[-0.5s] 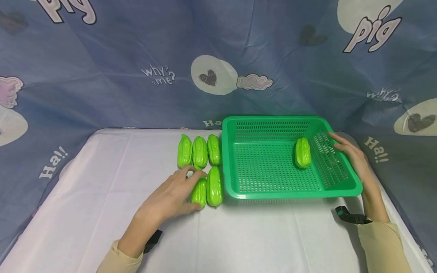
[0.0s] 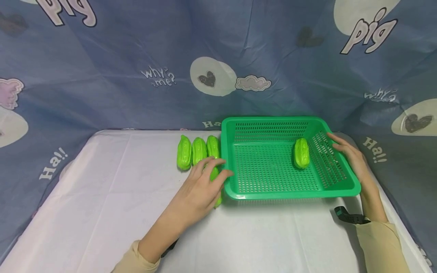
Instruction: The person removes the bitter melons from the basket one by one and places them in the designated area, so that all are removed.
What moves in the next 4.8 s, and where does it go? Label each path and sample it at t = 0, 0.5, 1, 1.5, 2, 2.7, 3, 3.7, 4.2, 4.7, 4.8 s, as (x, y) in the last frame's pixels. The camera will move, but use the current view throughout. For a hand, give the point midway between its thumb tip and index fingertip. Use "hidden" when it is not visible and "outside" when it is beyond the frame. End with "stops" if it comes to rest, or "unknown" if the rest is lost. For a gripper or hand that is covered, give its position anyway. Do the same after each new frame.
green bitter melon: (301, 153) (301, 153) (301, 153) (301, 153) (301, 153) (300, 152) (294, 151) (278, 157) (283, 172) (286, 172) (288, 172)
left hand: (221, 181) (251, 178) (268, 168) (277, 163) (287, 165) (296, 172) (291, 169) (283, 171) (282, 174) (288, 175) (291, 177)

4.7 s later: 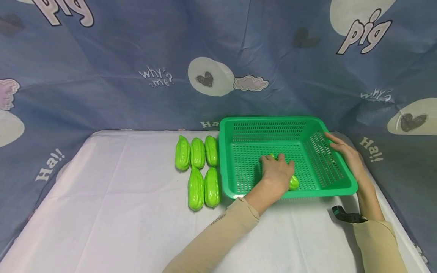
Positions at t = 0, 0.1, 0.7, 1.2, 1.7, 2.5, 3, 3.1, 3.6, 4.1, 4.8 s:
green bitter melon: (284, 172) (286, 172) (281, 169) (276, 163) (276, 161) (230, 165) (189, 179) (183, 183) (177, 193) stops
left hand: (286, 174) (289, 177) (284, 177) (279, 173) (282, 173) (235, 178) (191, 186) (186, 189) (178, 195) (179, 193) (180, 186)

